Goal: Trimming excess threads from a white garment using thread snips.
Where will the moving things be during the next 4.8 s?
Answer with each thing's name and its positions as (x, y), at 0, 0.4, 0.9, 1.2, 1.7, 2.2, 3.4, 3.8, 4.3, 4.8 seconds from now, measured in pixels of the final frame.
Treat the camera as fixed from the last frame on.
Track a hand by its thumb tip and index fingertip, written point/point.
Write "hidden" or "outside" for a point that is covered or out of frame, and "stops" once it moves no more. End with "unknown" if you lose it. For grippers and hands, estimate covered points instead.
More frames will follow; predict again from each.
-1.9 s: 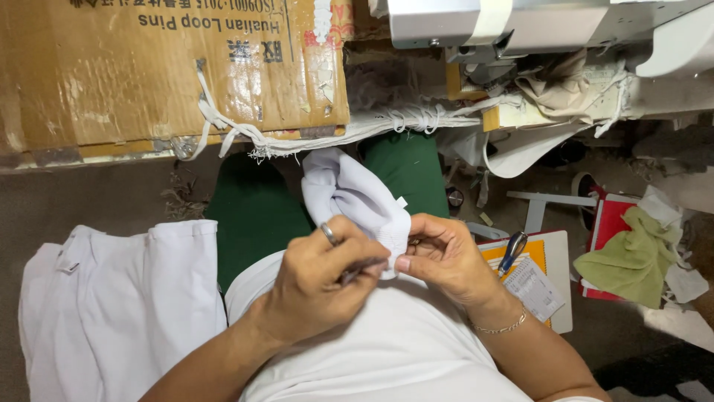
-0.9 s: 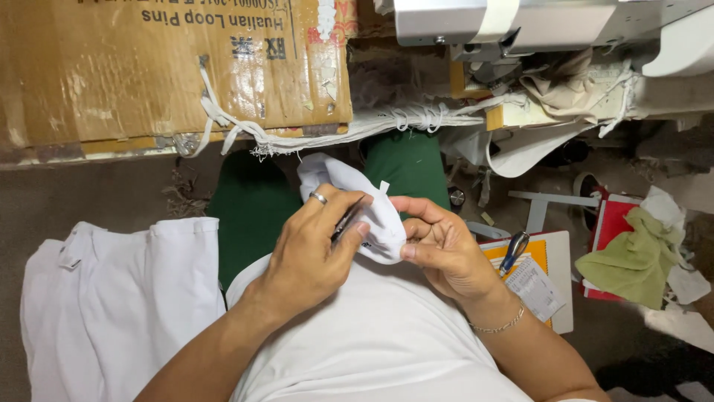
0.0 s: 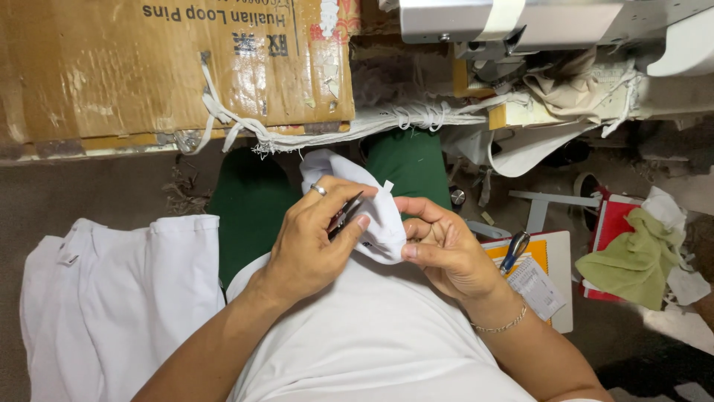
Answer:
white garment with small tag: (370, 205) (362, 213) (372, 229) (373, 232) (372, 217) (349, 192) (357, 199) stops
thread snips: (345, 216) (354, 218) (343, 205) (346, 206) (351, 214) (386, 248) (379, 240) (392, 238) (360, 232) (373, 246)
left hand: (363, 218)/(375, 193) (384, 226)/(380, 231) (369, 205)/(368, 225) (372, 205)/(371, 226) (384, 221)/(384, 206) (383, 250)/(393, 244) (385, 248)/(390, 224) (386, 245)/(396, 230) (366, 238)/(371, 211) (384, 251)/(386, 222)
right hand: (403, 253)/(391, 205) (407, 258)/(403, 227) (403, 260)/(393, 223) (395, 262)/(384, 238) (401, 254)/(396, 255) (398, 255)/(400, 255) (405, 244)/(400, 242) (404, 244)/(398, 242) (407, 240)/(403, 235) (412, 240)/(401, 235)

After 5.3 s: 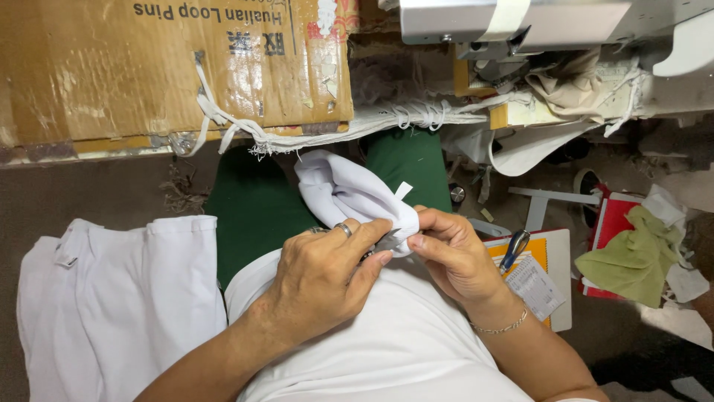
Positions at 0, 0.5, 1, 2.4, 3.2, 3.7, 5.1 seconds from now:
left hand: (386, 252)/(387, 223) (385, 255)/(386, 228) (384, 255)/(387, 226) (385, 260)/(390, 229) (384, 261)/(390, 230) (382, 262)/(390, 233) (385, 254)/(375, 239)

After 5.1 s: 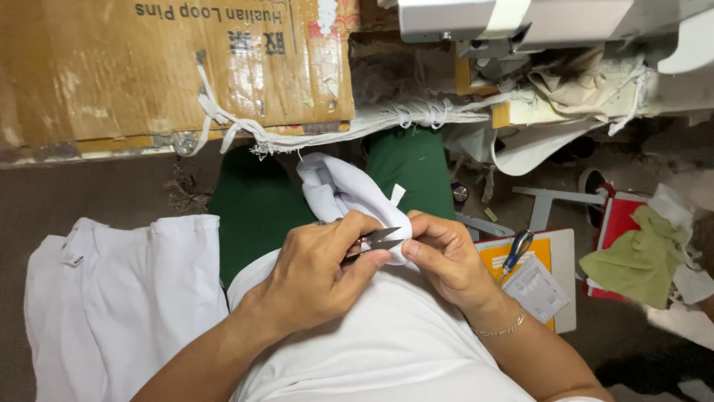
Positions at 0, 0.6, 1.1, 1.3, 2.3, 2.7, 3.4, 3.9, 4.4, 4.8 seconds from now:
thread snips: (373, 241) (373, 247) (373, 248) (373, 248) (368, 243) (371, 238) (354, 225) (362, 232) stops
left hand: (385, 253)/(375, 239) (381, 259)/(381, 233) (380, 259)/(383, 232) (380, 259)/(383, 231) (377, 256)/(382, 236) (389, 253)/(374, 233) (365, 219)/(361, 236) (378, 237)/(384, 225) (368, 231)/(381, 224) (378, 235)/(382, 223)
right hand: (406, 246)/(398, 247) (408, 241)/(398, 242) (407, 241)/(398, 242) (407, 241)/(400, 242) (405, 242)/(397, 243) (402, 244)/(394, 247) (399, 243)/(390, 243) (400, 242)/(387, 239) stops

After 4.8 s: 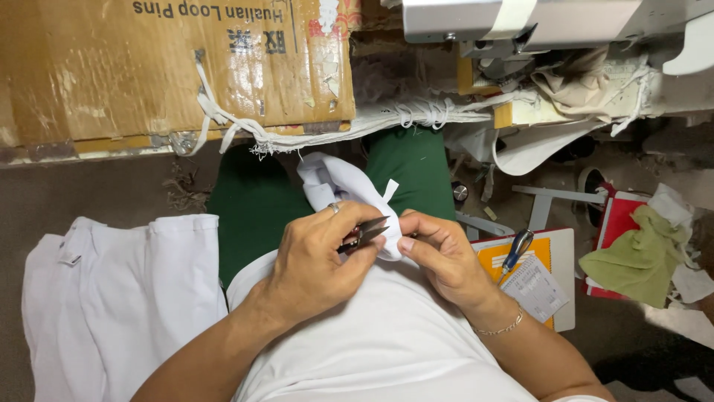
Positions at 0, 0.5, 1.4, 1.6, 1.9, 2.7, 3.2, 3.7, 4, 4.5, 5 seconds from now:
thread snips: (364, 234) (364, 224) (373, 234) (375, 232) (371, 224) (383, 236) (379, 226) (373, 223) (357, 214) (367, 237) (373, 237)
left hand: (379, 237)/(383, 225) (367, 226)/(367, 223) (376, 241)/(387, 220) (375, 236)/(388, 218) (367, 227)/(381, 212) (379, 242)/(391, 222) (376, 234)/(389, 219) (378, 232)/(384, 211) (366, 221)/(372, 199) (380, 246)/(381, 214) (382, 245)/(384, 211)
right hand: (399, 243)/(384, 240) (398, 241)/(385, 239) (403, 238)/(385, 233) (402, 238)/(384, 233) (402, 237)/(384, 232) (402, 238)/(383, 233) (400, 238)/(386, 232) (402, 231)/(388, 227) (403, 231)/(389, 230) (410, 227)/(397, 230) (412, 227)/(399, 228)

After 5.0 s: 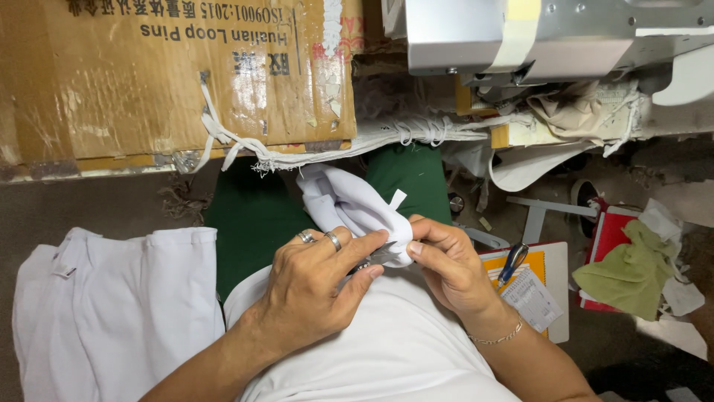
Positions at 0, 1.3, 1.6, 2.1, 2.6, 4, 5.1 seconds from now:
thread snips: (373, 257) (369, 255) (363, 242) (374, 263) stops
left hand: (381, 266)/(384, 232) (379, 263)/(383, 226) (368, 254)/(374, 220) (387, 270)/(389, 231) (387, 270)/(389, 232) (390, 276)/(391, 238) (386, 275)/(391, 235)

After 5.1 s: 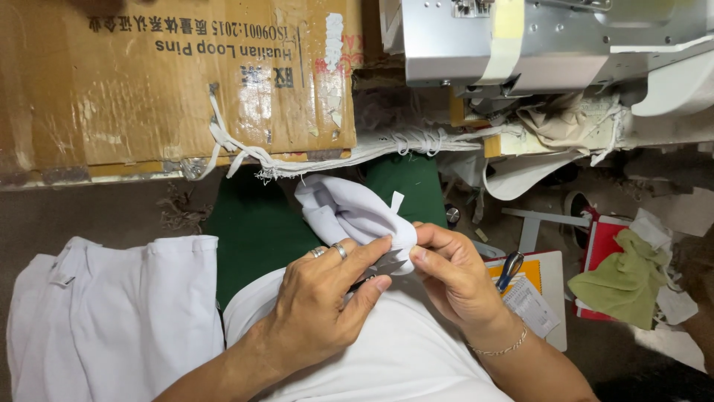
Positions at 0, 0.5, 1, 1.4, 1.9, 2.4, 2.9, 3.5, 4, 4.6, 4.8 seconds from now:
right hand: (413, 252)/(398, 248) (414, 255)/(396, 248) (411, 256)/(394, 250) (406, 260)/(390, 255) (405, 263)/(392, 259) (407, 260)/(392, 255) (406, 264)/(394, 264) stops

